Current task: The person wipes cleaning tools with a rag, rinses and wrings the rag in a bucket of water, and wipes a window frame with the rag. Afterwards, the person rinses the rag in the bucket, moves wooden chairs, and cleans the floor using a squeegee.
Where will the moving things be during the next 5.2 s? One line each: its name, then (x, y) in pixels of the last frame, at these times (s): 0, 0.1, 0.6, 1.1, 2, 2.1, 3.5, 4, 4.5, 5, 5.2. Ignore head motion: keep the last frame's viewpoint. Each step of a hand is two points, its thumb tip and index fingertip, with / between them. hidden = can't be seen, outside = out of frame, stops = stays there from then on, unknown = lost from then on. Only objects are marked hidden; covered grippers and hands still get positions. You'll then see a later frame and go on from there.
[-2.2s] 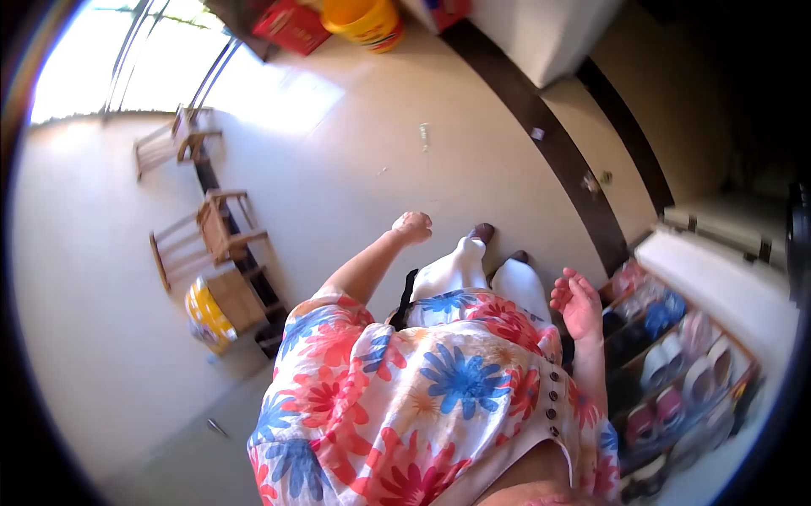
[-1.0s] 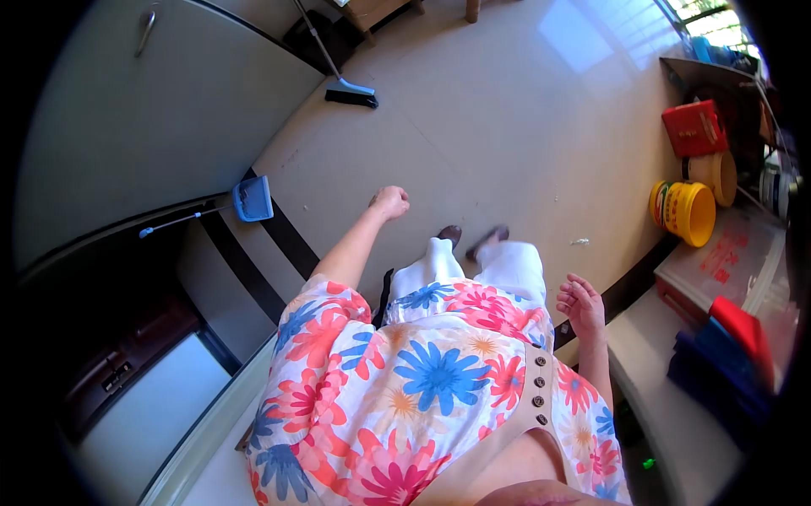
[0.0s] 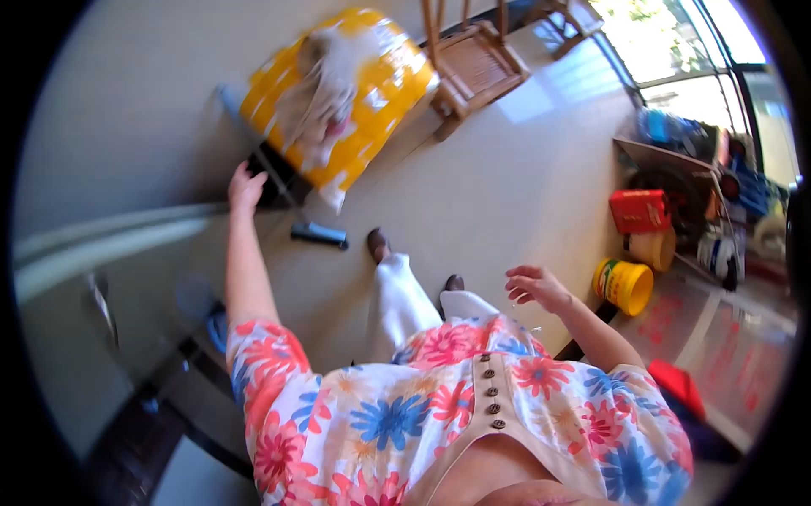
light blue broom with metal handle: (279, 181) (279, 181) (267, 198) (375, 235) (607, 164) (613, 163) (593, 27) (613, 86) (605, 61) (622, 102) (636, 100)
small bamboo chair: (560, 18) (560, 18) (560, 18) (560, 18) (560, 18) (560, 18) outside outside outside outside outside
left hand: (265, 172)/(246, 162) (252, 150)/(230, 140) (246, 143)/(245, 144) (487, 227)/(478, 225) (584, 80)/(579, 78) (595, 53)/(590, 52) outside outside outside outside outside
right hand: (515, 276)/(509, 276) (510, 273)/(505, 273) (512, 267)/(506, 271) (577, 221)/(558, 236) (665, 177)/(663, 176) (669, 168)/(667, 169) (639, 24)/(636, 25) (659, 56)/(658, 57) (647, 51)/(646, 53) (667, 66)/(666, 69) (666, 69)/(664, 74)

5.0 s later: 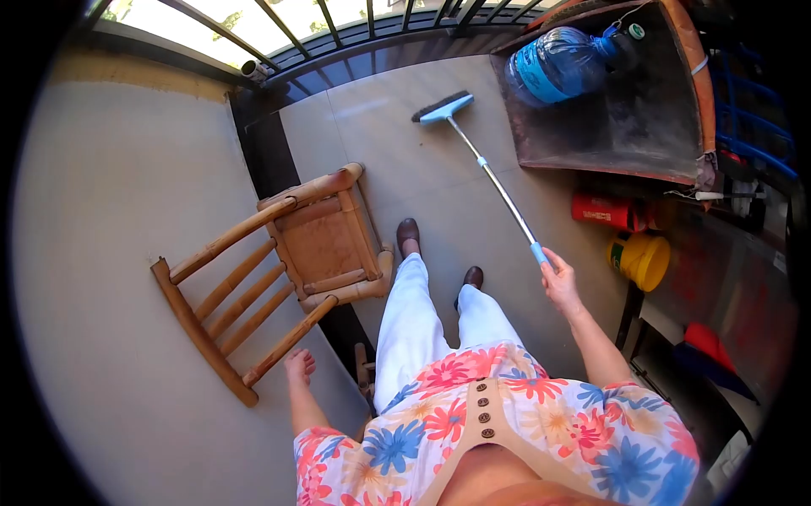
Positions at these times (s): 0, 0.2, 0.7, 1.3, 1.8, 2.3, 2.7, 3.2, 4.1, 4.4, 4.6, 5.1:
light blue broom with metal handle: (489, 172) (487, 106) (503, 238) (502, 263) (509, 249) (574, 323) (621, 296) (616, 242) stops
blue skip-ball toy with ring and wheel: hidden hidden hidden hidden hidden hidden hidden hidden (550, 172) (580, 171) (592, 183) (622, 234)
left hand: (305, 350)/(303, 349) (316, 342)/(312, 338) (327, 331)/(324, 326) (358, 351)/(353, 343) (437, 345)/(432, 336) (460, 275)/(463, 267) (582, 263)/(577, 256) (581, 270)/(578, 265) (591, 254)/(589, 249) (589, 257)/(585, 253) (585, 260)/(581, 256) (597, 251)/(594, 236)
right hand: (541, 265)/(540, 249) (528, 185)/(527, 174) (548, 343)/(550, 326) (552, 365)/(555, 351) (573, 360)/(575, 347) (610, 392)/(613, 383) (688, 308)/(681, 307) (675, 232)/(675, 228) (584, 164)/(585, 157) (589, 163)/(590, 153) (579, 184)/(581, 184) (606, 245)/(602, 241)

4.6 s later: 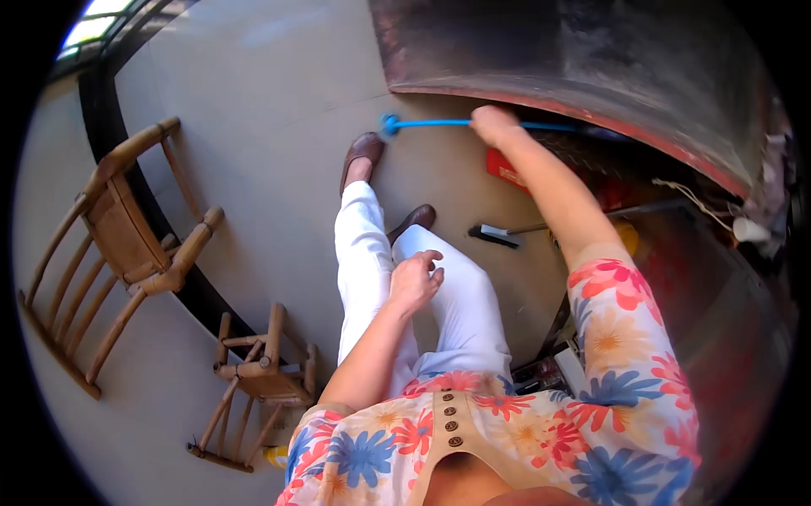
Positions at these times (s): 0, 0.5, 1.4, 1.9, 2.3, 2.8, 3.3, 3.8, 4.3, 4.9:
blue skip-ball toy with ring and wheel: (501, 124) (505, 253) (452, 294) (463, 281) (529, 365) (616, 465) (610, 470) (649, 448) (649, 489) outside
grayish-purple rag: (767, 196) (767, 196) (761, 147) hidden hidden (652, 433) (677, 439) (669, 460) (666, 490) (668, 487)
left hand: (439, 272)/(438, 260) (403, 295)/(402, 259) (291, 399)/(292, 378) (279, 390)/(282, 368) (312, 471)/(297, 429) outside (645, 444)/(643, 436) (686, 397)/(687, 391) (675, 464)/(683, 452) unknown
right hand: (472, 123)/(479, 124) (428, 287)/(422, 272) (763, 165)/(764, 174) unknown

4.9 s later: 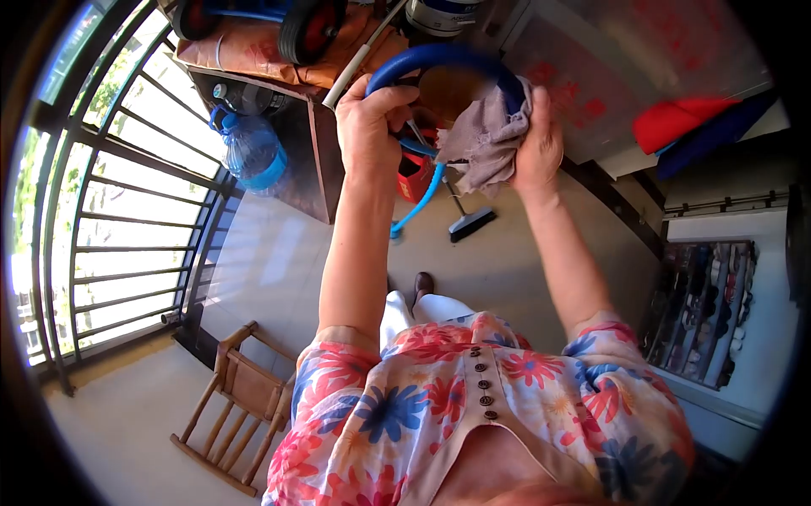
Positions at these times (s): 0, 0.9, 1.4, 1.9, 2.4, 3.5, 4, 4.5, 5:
blue skip-ball toy with ring and wheel: (437, 177) (540, 187) (493, 128) (512, 157) (492, 138) (502, 131) (397, 125) (403, 144) (354, 220)
grayish-purple rag: (485, 139) (500, 91) (501, 169) (516, 111) (519, 127) (530, 119) (518, 218) (510, 232) (578, 161)
left hand: (408, 95)/(403, 92) (487, 84)/(495, 116) (415, 40)/(438, 69) (512, 73)/(510, 100) (426, 66)/(466, 87) (408, 60)/(448, 84) (174, 64)/(204, 63) (363, 125)/(353, 92) (426, 224)/(408, 227)
right hand: (545, 90)/(509, 84) (481, 66)/(484, 52) (507, 154)/(504, 152) (511, 83)/(521, 67) (516, 142)/(508, 124) (512, 138)/(505, 114) (519, 224)/(516, 215) (504, 230)/(505, 221) (603, 159)/(593, 152)

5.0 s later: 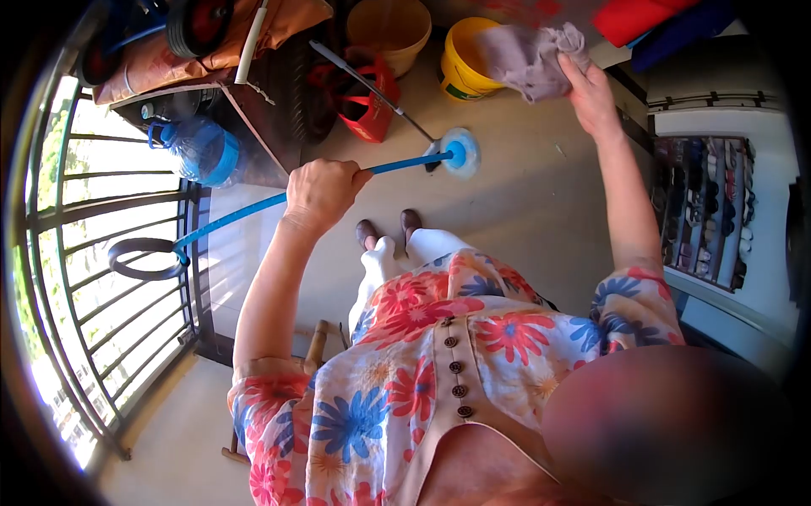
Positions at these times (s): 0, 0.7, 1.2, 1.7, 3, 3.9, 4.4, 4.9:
blue skip-ball toy with ring and wheel: (285, 199) (297, 214) (302, 269) (291, 281) (250, 163) (319, 107) (313, 114) (383, 97)
grayish-purple rag: (532, 61) (434, 129) (401, 142) (441, 121) (440, 140) (410, 125) (446, 174) (449, 171)
left hand: (364, 176)/(347, 185) (401, 196)/(383, 184) (425, 181)/(422, 165) (411, 181)/(404, 149) (402, 137)/(406, 147) (425, 165)/(419, 126) (423, 163)/(417, 128) (421, 128)/(421, 132)
right hand: (563, 54)/(549, 48) (442, 135)/(450, 130) (418, 151)/(421, 143) (457, 100)/(449, 100) (432, 140)/(428, 121) (414, 131)/(424, 131) (438, 160)/(432, 154) (439, 142)/(428, 139)

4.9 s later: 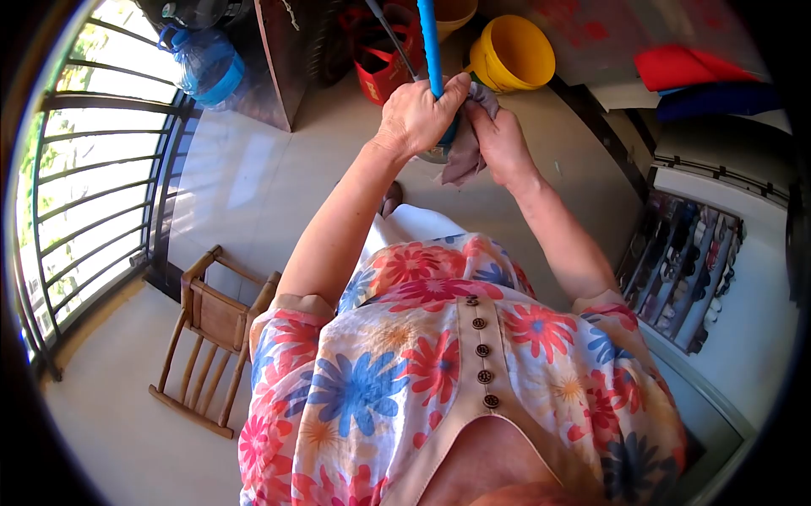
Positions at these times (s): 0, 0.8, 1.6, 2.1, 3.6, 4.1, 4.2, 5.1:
blue skip-ball toy with ring and wheel: (430, 38) (548, 104) (578, 201) (588, 210) (581, 284) (569, 292) (574, 291) (561, 258)
grayish-purple rag: (469, 137) (471, 228) (535, 285) (554, 324) (602, 326) (611, 304) (614, 307) (584, 322)
left hand: (460, 79)/(454, 87) (490, 184)/(490, 163) (559, 261)/(565, 237) (592, 259)/(592, 260) (599, 291)/(611, 295) (591, 289)/(598, 300) (594, 291)/(597, 303) (564, 306)/(572, 309)
right hand: (470, 103)/(457, 99) (481, 159)/(462, 162) (549, 244)/(531, 245) (555, 328)/(554, 319) (586, 332)/(597, 324) (608, 307)/(612, 291) (617, 308)/(615, 292) (602, 330)/(603, 317)

